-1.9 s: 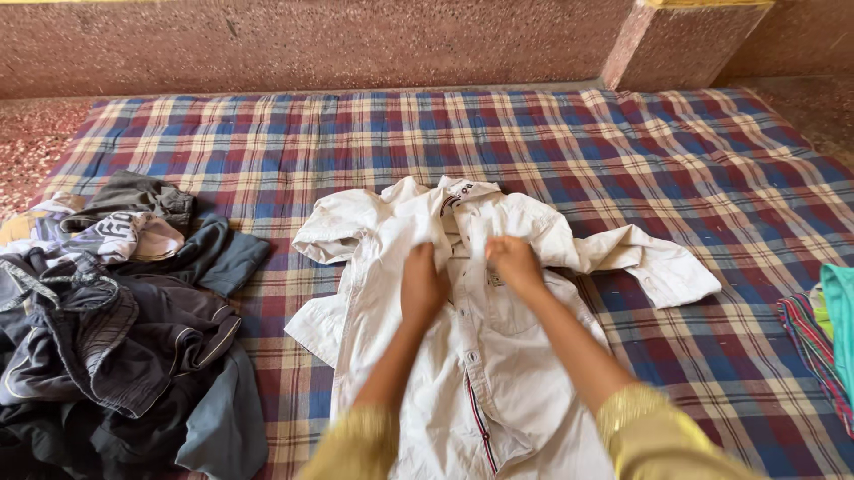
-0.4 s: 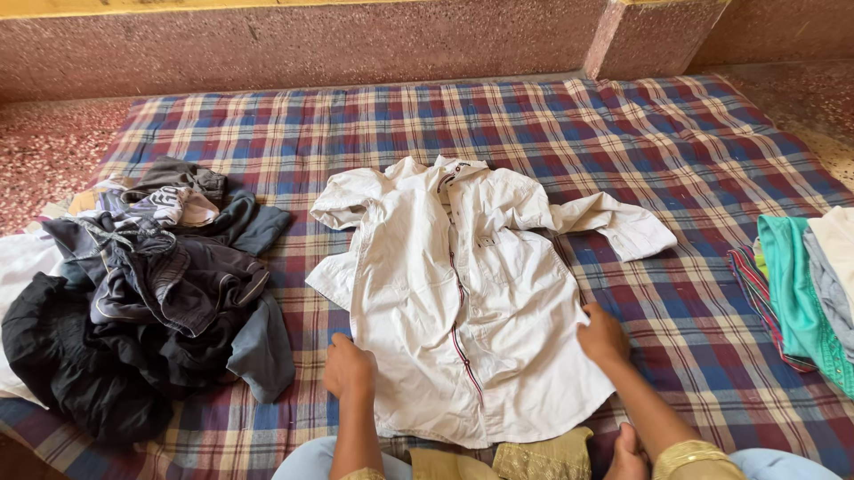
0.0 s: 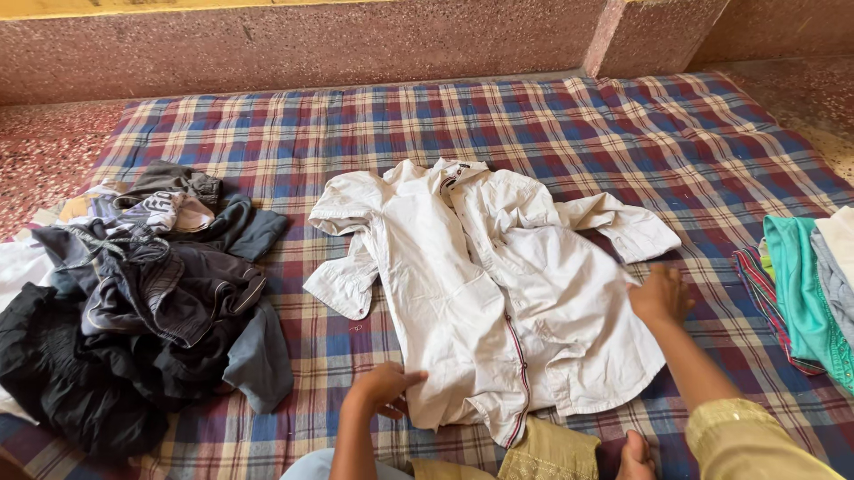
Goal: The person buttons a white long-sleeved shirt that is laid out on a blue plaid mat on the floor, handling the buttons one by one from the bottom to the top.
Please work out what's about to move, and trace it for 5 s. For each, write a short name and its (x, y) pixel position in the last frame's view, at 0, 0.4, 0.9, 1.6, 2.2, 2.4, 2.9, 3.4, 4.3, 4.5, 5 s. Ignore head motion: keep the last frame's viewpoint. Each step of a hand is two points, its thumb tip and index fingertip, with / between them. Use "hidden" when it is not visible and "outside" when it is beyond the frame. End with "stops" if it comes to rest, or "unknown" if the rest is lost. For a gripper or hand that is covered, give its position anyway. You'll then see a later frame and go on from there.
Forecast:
white long-sleeved shirt: (483, 296) (483, 297) (481, 290) (488, 285) (487, 284) (485, 285) (475, 298) (461, 281) (470, 281) stops
left hand: (414, 368)/(409, 383) (436, 370)/(434, 371) (456, 367)/(451, 360) (332, 255)/(321, 251) (328, 231)/(296, 224) (374, 254)/(343, 244) (332, 292)/(306, 298) (351, 264)/(332, 253) (493, 179)/(494, 180) (461, 165)/(462, 163) (456, 158)/(456, 151)
right hand: (624, 288)/(643, 271) (518, 336)/(526, 311) (495, 368)/(490, 354) (494, 344)/(501, 324) (494, 345)/(502, 323) (493, 346)/(502, 324) (488, 347)/(504, 323) (528, 223)/(534, 222) (551, 209)/(551, 197) (570, 203)/(577, 196) (628, 168)/(623, 161)

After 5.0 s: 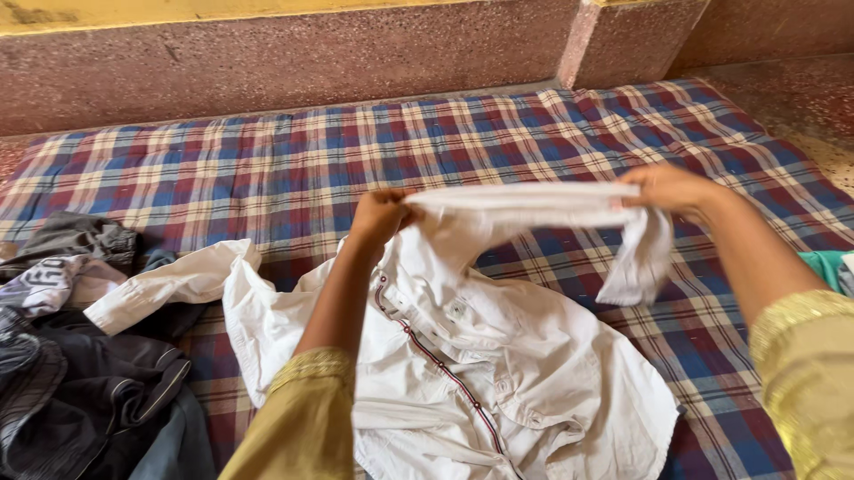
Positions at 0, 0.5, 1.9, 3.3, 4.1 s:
white long-sleeved shirt: (440, 347) (441, 352) (435, 353) (419, 383) (407, 398)
left hand: (413, 205)/(414, 195) (469, 324)/(480, 304) (382, 259)/(379, 262) (430, 341)/(417, 354) (457, 368)/(456, 369)
right hand: (617, 207)/(610, 196) (575, 237)/(586, 205) (589, 203)/(582, 204) (503, 291)/(516, 285) (474, 376)/(473, 361)

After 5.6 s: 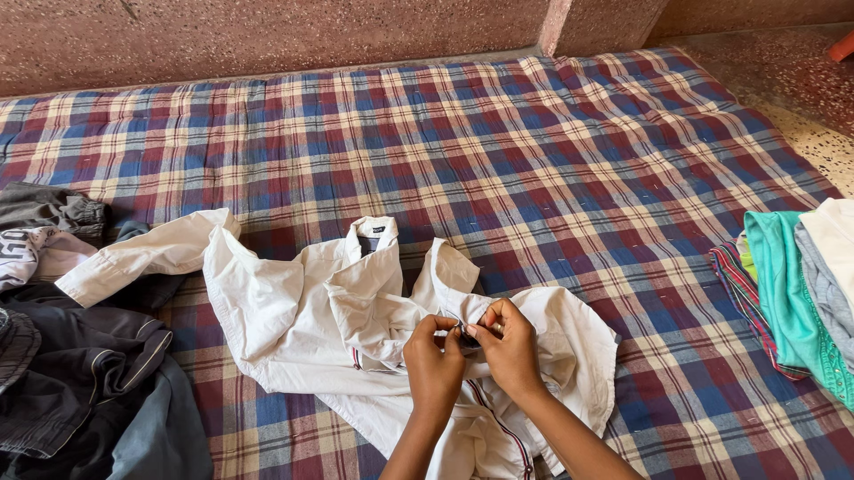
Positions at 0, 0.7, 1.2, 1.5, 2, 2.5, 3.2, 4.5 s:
white long-sleeved shirt: (407, 357) (408, 356) (405, 354) (406, 356) (405, 358) (403, 361) (401, 365) (385, 386)
left hand: (453, 331)/(453, 327) (460, 324)/(461, 324) (452, 323)/(456, 327) (451, 323)/(455, 327) (462, 314)/(466, 314) (464, 314)/(463, 314) (452, 309)/(444, 306) (441, 322)/(435, 313)
right hand: (470, 328)/(487, 327) (471, 325)/(480, 318) (467, 327)/(474, 320) (470, 324)/(479, 318) (479, 316)/(480, 310) (478, 311)/(489, 306) (472, 308)/(483, 297) (452, 322)/(442, 309)

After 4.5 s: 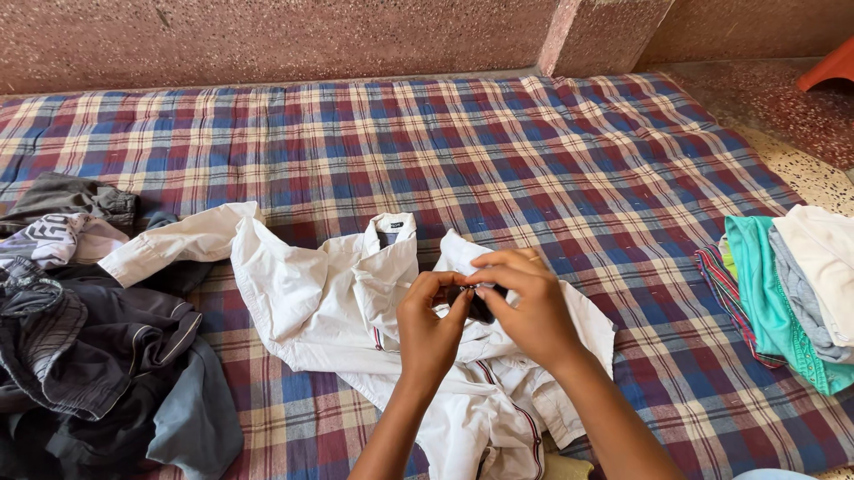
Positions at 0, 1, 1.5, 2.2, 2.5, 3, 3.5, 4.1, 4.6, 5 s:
white long-sleeved shirt: (420, 344) (424, 340) (430, 338) (414, 342) (429, 328) (474, 301) (524, 300) (554, 292) (552, 298) (557, 299)
left hand: (467, 292)/(461, 284) (444, 281)/(438, 273) (427, 288)/(435, 273) (348, 271)/(353, 262) (334, 269)/(339, 261) (365, 288)/(335, 289) (423, 310)/(424, 311) (323, 299)/(313, 284) (383, 301)/(367, 295) (390, 312)/(392, 302)
right hand: (480, 288)/(473, 275) (465, 279)/(463, 274) (494, 266)/(482, 246) (396, 296)/(410, 280) (495, 203)/(487, 213) (468, 224)/(465, 197) (547, 277)/(545, 276) (419, 289)/(421, 282) (424, 302)/(421, 280) (407, 312)/(410, 304)

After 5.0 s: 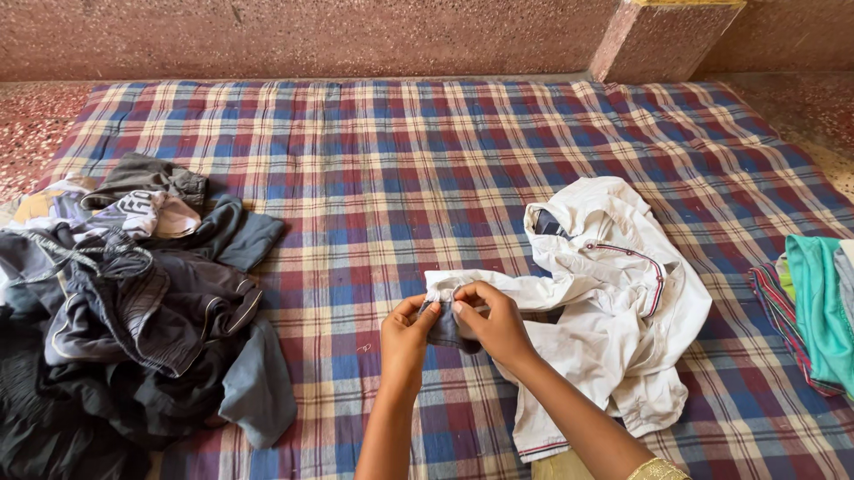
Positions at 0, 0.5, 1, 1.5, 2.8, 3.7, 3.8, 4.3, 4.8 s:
white long-sleeved shirt: (607, 307) (605, 311) (593, 305) (592, 304) (511, 213) (504, 254) (506, 270) (505, 282) (510, 272)
left hand: (438, 305)/(439, 296) (387, 300)/(363, 285) (347, 292)/(343, 286) (485, 315)/(447, 268) (383, 110)/(344, 88) (402, 351)/(390, 341) (407, 376)/(386, 372) (531, 458)/(521, 415) (544, 419)/(544, 406)
right hand: (454, 306)/(457, 300) (497, 274)/(494, 268) (512, 295)/(510, 282) (467, 291)/(474, 278) (560, 121)/(580, 80) (655, 329)/(652, 324) (653, 344)/(659, 341) (533, 357)/(552, 340) (537, 329)/(539, 316)

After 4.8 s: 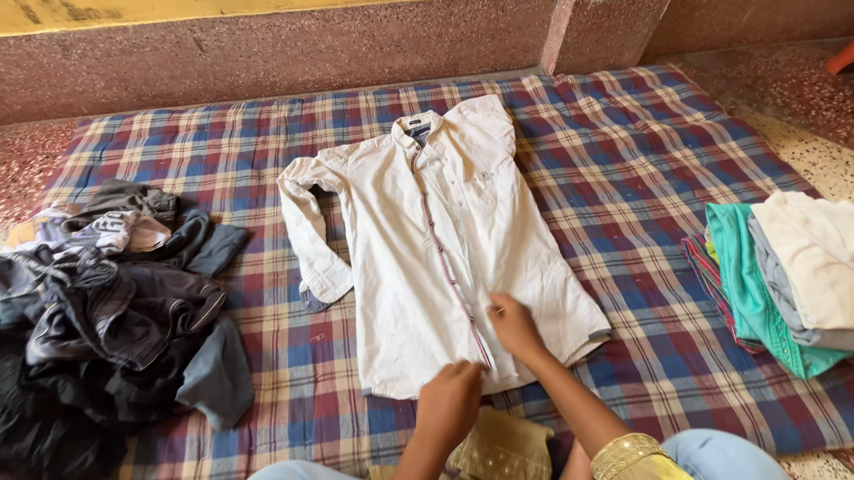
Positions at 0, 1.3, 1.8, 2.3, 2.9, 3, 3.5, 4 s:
white long-sleeved shirt: (456, 256) (454, 268) stops
left hand: (478, 381)/(479, 370) (450, 406)/(447, 370) (463, 402)/(457, 398) (474, 426)/(469, 415) (450, 357)/(450, 339) (455, 354)/(453, 340) (462, 346)/(459, 340) (463, 338)/(460, 337)
right hand: (487, 307)/(490, 294) (479, 362)/(499, 349) (473, 368)/(472, 339) (462, 380)/(475, 368) (463, 351)/(475, 358) (467, 339)/(470, 342) (467, 338)/(471, 333) (470, 333)/(473, 334)

